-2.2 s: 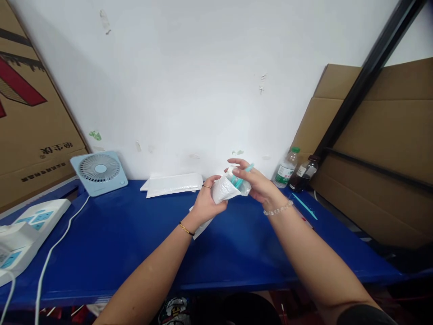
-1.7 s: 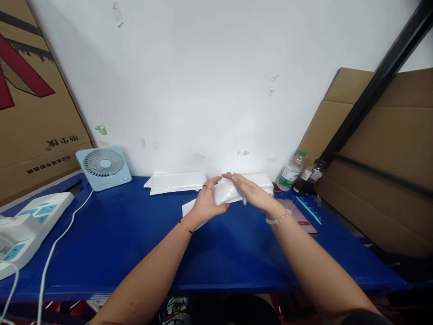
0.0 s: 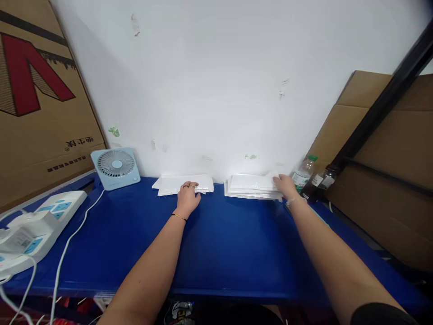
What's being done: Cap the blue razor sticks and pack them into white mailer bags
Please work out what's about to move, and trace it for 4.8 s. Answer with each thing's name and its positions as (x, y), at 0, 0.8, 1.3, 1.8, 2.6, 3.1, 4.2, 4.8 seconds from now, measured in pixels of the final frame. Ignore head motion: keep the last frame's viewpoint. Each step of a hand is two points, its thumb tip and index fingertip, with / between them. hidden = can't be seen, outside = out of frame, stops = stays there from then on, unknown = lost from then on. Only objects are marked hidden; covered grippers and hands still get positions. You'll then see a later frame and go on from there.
white bubble mailer: (184, 183) (186, 183) (186, 184) (190, 186) (205, 204) (217, 202) (162, 208) (157, 210)
bunch of blue razor sticks: hidden hidden hidden hidden hidden (260, 214) (227, 223) (232, 233)
left hand: (198, 194)/(198, 185) (188, 188)/(191, 180) (175, 187)/(161, 180) (186, 194)/(173, 179) (185, 213)/(189, 200) (198, 201)/(207, 190) (162, 211)/(162, 192) (235, 225)/(229, 221)
right hand: (274, 176)/(274, 179) (257, 189)/(254, 182) (244, 207)/(241, 201) (246, 207)/(242, 201) (249, 204)/(246, 200) (249, 204)/(246, 199) (231, 226)/(228, 206) (254, 213)/(251, 211)

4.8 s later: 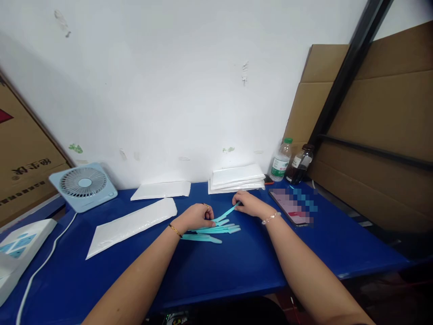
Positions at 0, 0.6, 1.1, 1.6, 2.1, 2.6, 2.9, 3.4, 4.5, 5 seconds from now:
left hand: (216, 225)/(212, 221) (209, 209)/(210, 212) (204, 205)/(205, 208) (210, 218)/(210, 218) (206, 215)/(204, 215) (212, 222)/(209, 219) (207, 217)/(205, 220) (213, 226)/(210, 222) (212, 225)/(209, 225) (212, 233)/(213, 227)
right hand: (237, 208)/(234, 206) (220, 213)/(221, 210) (225, 207)/(227, 207) (223, 219)/(224, 218) (226, 214)/(228, 214) (223, 231)/(226, 227) (226, 217)/(228, 217) (228, 234)/(231, 230) (227, 225)/(230, 224) (229, 212)/(231, 214)

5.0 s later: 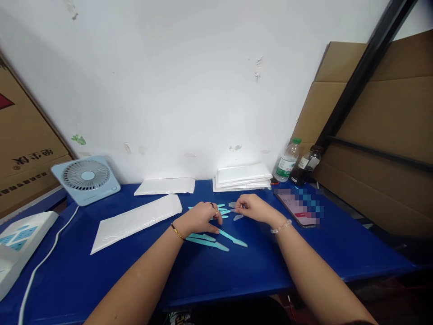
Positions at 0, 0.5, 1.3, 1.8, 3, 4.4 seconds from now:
left hand: (219, 231)/(219, 225) (213, 212)/(211, 213) (213, 218)/(211, 220) (205, 250)/(208, 243) (209, 213)/(207, 215) (207, 199)/(207, 203)
right hand: (237, 210)/(238, 213) (234, 211)/(238, 216) (225, 215)/(228, 221) (237, 202)/(235, 206) (233, 207)/(231, 207) (241, 195)/(240, 193)

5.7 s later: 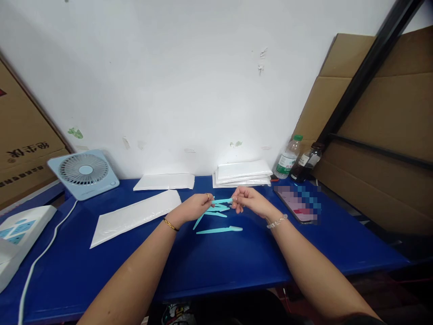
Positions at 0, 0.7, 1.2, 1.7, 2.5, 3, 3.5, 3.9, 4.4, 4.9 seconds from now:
left hand: (214, 201)/(211, 209) (202, 210)/(203, 212) (209, 205)/(209, 206) (209, 205)/(209, 207) (205, 213)/(206, 212) (207, 203)/(207, 207) (208, 203)/(208, 207) (214, 210)/(213, 213) (207, 208)/(207, 208) (208, 203)/(208, 206)
right hand: (234, 198)/(235, 200) (238, 208)/(239, 209) (236, 196)/(234, 199) (234, 196)/(231, 198) (246, 201)/(244, 201) (239, 197)/(238, 199) (234, 199)/(231, 200) (230, 204)/(228, 206) (237, 202)/(235, 204) (237, 197)/(237, 198)

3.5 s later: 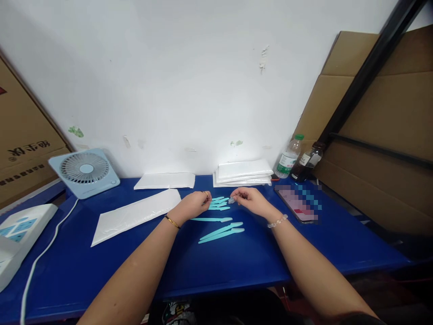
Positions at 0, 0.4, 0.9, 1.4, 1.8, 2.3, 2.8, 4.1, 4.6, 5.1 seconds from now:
left hand: (209, 202)/(208, 207) (215, 209)/(214, 212) (208, 207)/(208, 207) (208, 202)/(208, 205) (210, 201)/(210, 203) (213, 203)/(213, 204) (209, 209)/(210, 209) (211, 200)/(209, 199) (211, 205)/(211, 203) (208, 204)/(207, 206)
right hand: (234, 198)/(232, 199) (230, 203)/(228, 205) (237, 202)/(235, 203) (237, 196)/(237, 198) (235, 197)/(235, 194) (230, 201)/(230, 199) (245, 195)/(245, 194) (234, 198)/(234, 194) (239, 196)/(238, 194) (242, 199)/(239, 197)

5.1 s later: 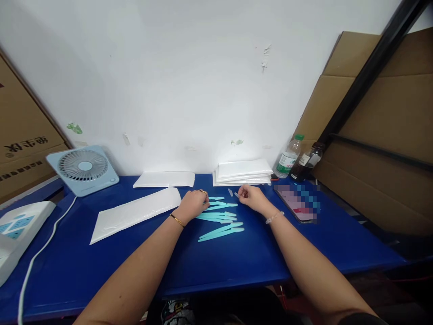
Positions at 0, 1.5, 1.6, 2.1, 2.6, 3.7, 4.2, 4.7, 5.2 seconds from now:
white bubble mailer: (135, 213) (135, 213) (135, 213) (135, 213) (135, 213) (135, 213) (135, 213) (165, 205) (194, 210)
bunch of blue razor sticks: (218, 218) (218, 218) (218, 218) (218, 218) (219, 217) (223, 206) (217, 207) (219, 206) (231, 195)
left hand: (207, 203)/(207, 205) (207, 198)/(208, 195) (206, 199)/(206, 198) (206, 200)/(206, 201) (217, 214)/(214, 199) (216, 213)/(219, 203) (186, 222)/(186, 178) (176, 211)/(181, 194) (205, 214)/(211, 201)
right hand: (242, 198)/(239, 196) (233, 192)/(235, 193) (232, 194)/(233, 194) (228, 201)/(228, 201) (228, 228)/(219, 200) (222, 207)/(219, 189) (228, 209)/(227, 208) (233, 206)/(232, 204) (236, 193)/(235, 191)

